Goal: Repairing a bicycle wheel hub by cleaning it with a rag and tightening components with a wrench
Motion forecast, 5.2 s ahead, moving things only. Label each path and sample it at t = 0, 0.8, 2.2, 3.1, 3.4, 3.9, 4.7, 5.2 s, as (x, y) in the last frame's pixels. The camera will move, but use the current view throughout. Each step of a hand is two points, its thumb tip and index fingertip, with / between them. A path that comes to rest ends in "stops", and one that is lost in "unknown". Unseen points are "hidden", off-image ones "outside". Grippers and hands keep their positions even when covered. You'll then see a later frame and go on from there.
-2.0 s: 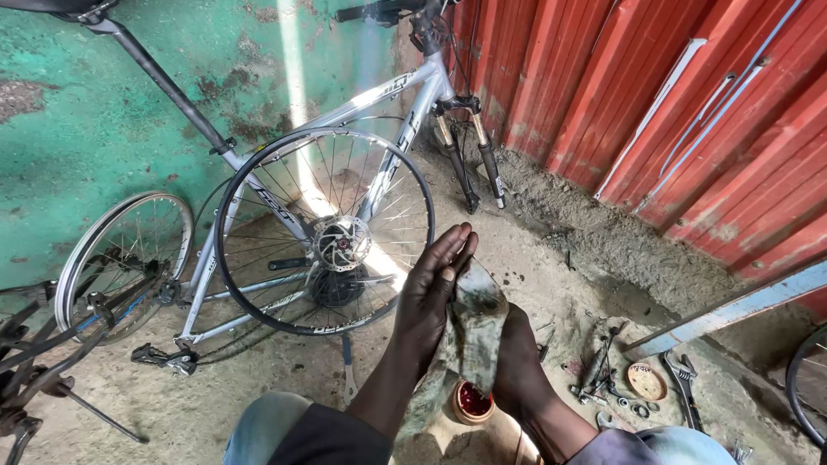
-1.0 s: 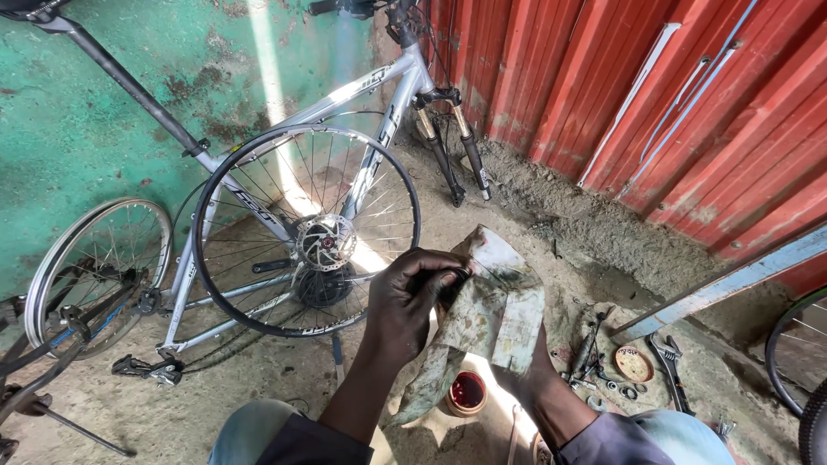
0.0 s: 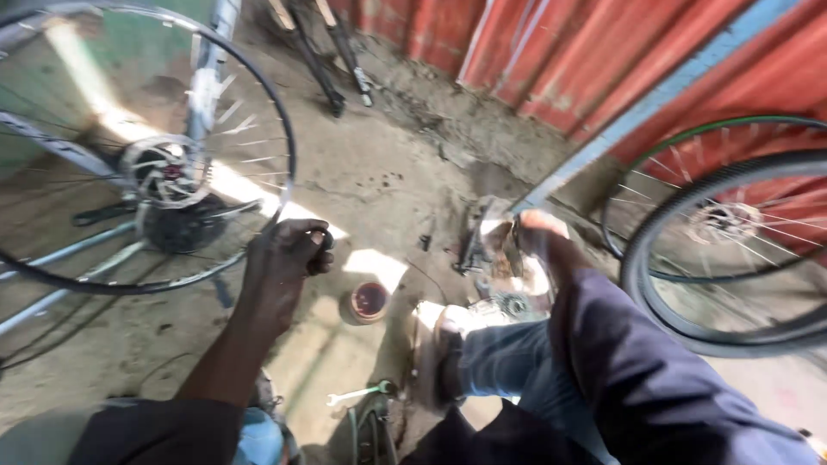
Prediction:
black bicycle wheel with disc rotor: (149, 158) (149, 158) (225, 100) (394, 444) (400, 439) (390, 444) (367, 448) (359, 438)
small metal bearing ring: (317, 238) hidden hidden (475, 368) (425, 409) (397, 389) (396, 399) (394, 419)
left hand: (319, 235)/(322, 226) (265, 166)/(275, 168) (229, 128)/(144, 144) (357, 460)/outside (343, 425)/(309, 398) (387, 399)/(393, 364) (380, 412)/(362, 370) (395, 445)/(385, 381)
right hand: (508, 236)/(513, 237) (334, 183)/(328, 188) (444, 131)/(431, 131) (512, 379)/(488, 360) (428, 413)/(418, 392) (411, 406)/(403, 368) (435, 417)/(427, 386) outside/(421, 431)

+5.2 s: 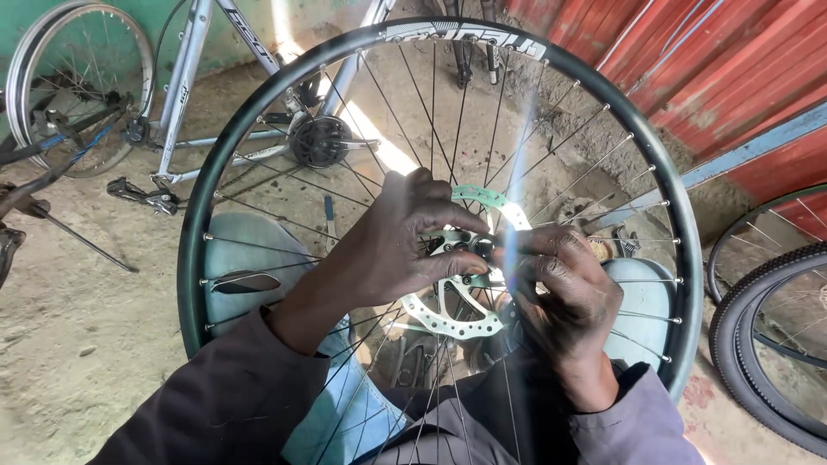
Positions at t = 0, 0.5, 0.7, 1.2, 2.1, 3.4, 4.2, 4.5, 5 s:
black bicycle wheel with disc rotor: (450, 258) (449, 260) (450, 259) (449, 257) (445, 253) (452, 253) (458, 255) (460, 248) (459, 239)
small metal bearing ring: (482, 248) (473, 255) (473, 255) (464, 256) (464, 254) (466, 255) (467, 255) (470, 250) (471, 244)
left hand: (476, 270)/(479, 229) (469, 276)/(470, 247) (475, 277)/(472, 246) (442, 232)/(448, 216) (460, 262)/(453, 241) (458, 267)/(450, 260) (457, 292)/(463, 276) (429, 351)/(465, 265) (449, 318)/(471, 255)
right hand: (499, 279)/(500, 262) (483, 278)/(490, 255) (482, 277)/(484, 255) (470, 284)/(467, 262) (471, 286)/(470, 265) (476, 269)/(483, 260) (485, 312)/(484, 278) (466, 355)/(483, 272) (464, 333)/(479, 260)

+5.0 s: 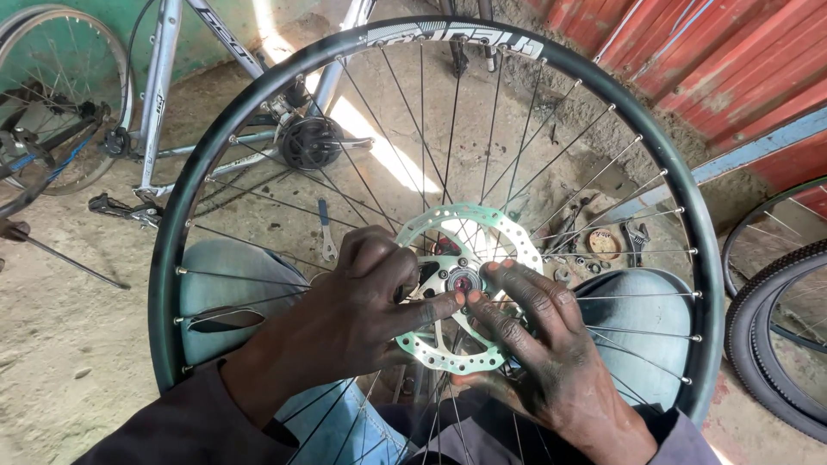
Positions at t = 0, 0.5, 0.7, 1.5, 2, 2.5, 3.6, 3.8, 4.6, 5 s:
black bicycle wheel with disc rotor: (450, 278) (450, 271) (453, 265) (461, 266) (458, 259) (454, 259) (450, 265) (451, 262) (451, 259) (447, 252)
small metal bearing ring: (464, 283) (464, 275) (467, 267) (473, 271) (471, 263) (467, 262) (461, 265) (462, 263) (462, 269) (458, 254)
left hand: (439, 377)/(463, 298) (435, 328)/(465, 287) (434, 338)/(466, 276) (451, 331)/(470, 281) (453, 336)/(468, 273) (448, 342)/(463, 273) (408, 338)/(457, 271) (412, 342)/(455, 275) (430, 327)/(450, 276) (426, 357)/(440, 250)
right hand: (459, 382)/(474, 302) (455, 375)/(474, 285) (460, 365)/(477, 279) (461, 366)/(487, 283) (459, 346)/(476, 269) (455, 343)/(467, 274) (449, 348)/(458, 281) (449, 352)/(464, 277) (448, 369)/(489, 282) (486, 353)/(484, 276)

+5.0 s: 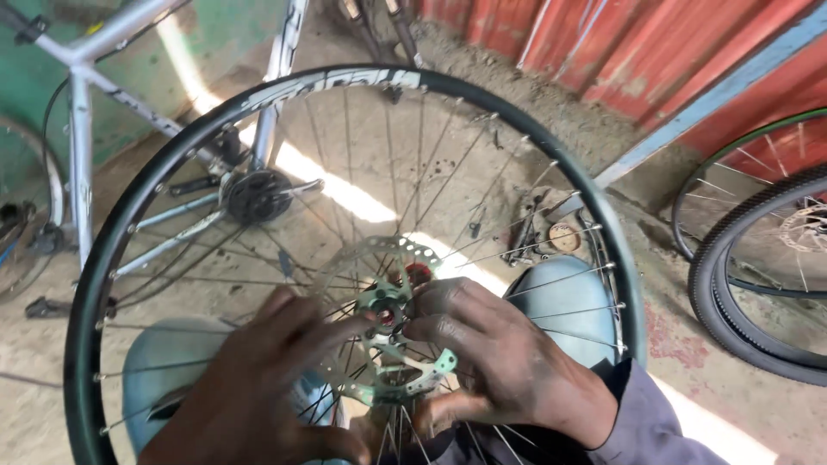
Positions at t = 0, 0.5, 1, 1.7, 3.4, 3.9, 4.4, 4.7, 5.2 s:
black bicycle wheel with disc rotor: (372, 316) (369, 311) (387, 317) (371, 307) (375, 239) (381, 239) (389, 238) (424, 276) (364, 367)
red-handled open-end wrench: hidden hidden hidden hidden (539, 301) (536, 306) (599, 296) (731, 285) (481, 328)
left hand: (368, 432)/(369, 311) (360, 269)/(323, 269) (377, 252)/(336, 290) (397, 258)/(390, 235) (459, 317)/(452, 300) unknown
right hand: (419, 420)/(412, 333) (564, 283)/(568, 264) (537, 366)/(533, 329) (659, 298)/(659, 293) (539, 313)/(540, 310) (541, 315)/(552, 324) (588, 321)/(584, 335) (697, 331)/(669, 329) (487, 407)/(469, 374)

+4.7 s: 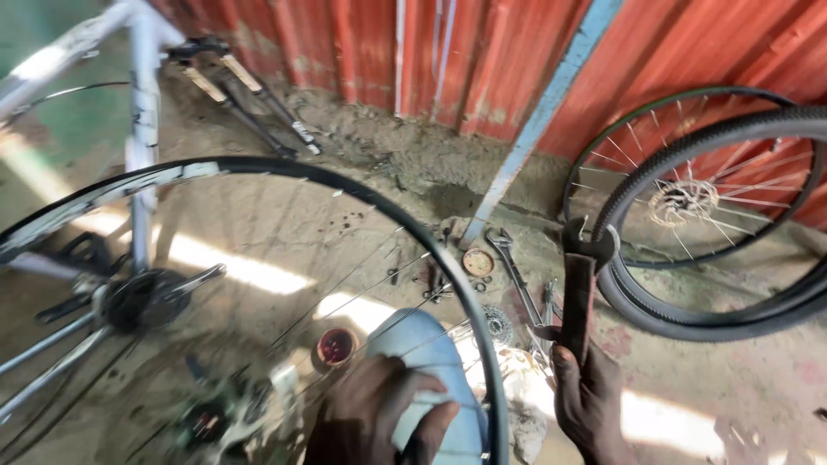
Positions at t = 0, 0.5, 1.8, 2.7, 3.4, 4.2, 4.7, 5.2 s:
black bicycle wheel with disc rotor: (213, 407) outside outside outside outside outside outside outside
red-handled open-end wrench: (578, 300) (290, 446) (376, 437) (317, 461) outside outside outside outside
left hand: (454, 404)/(436, 395) outside outside outside outside outside outside outside
right hand: (559, 353)/(543, 353) outside outside/(382, 463) outside outside outside unknown

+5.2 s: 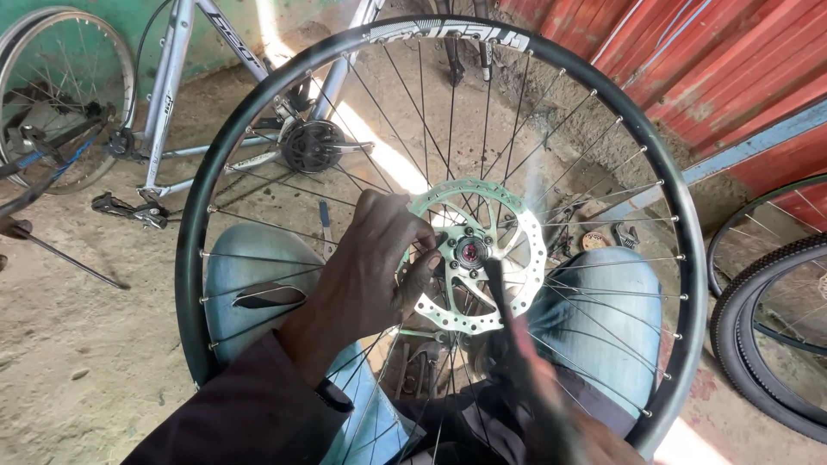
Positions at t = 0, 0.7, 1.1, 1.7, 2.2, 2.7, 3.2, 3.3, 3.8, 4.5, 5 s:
red-handled open-end wrench: (518, 336) (561, 306) (544, 301) (570, 288) (548, 282) (557, 279) (583, 283) (546, 288) stops
left hand: (437, 253)/(430, 245) (458, 275)/(462, 250) (465, 279)/(469, 253) (458, 279)/(467, 254) (460, 277)/(473, 251) (463, 278)/(474, 253) (460, 277)/(468, 253) stops
right hand: (194, 386)/(145, 259) (588, 414)/(593, 347) (569, 384)/(581, 358) (613, 344)/(604, 306) (598, 325)/(590, 295) (595, 325)/(597, 294) (612, 324)/(630, 302) (606, 322)/(610, 311) (599, 335)/(587, 302) (611, 341)/(592, 295) (601, 335)/(591, 313)

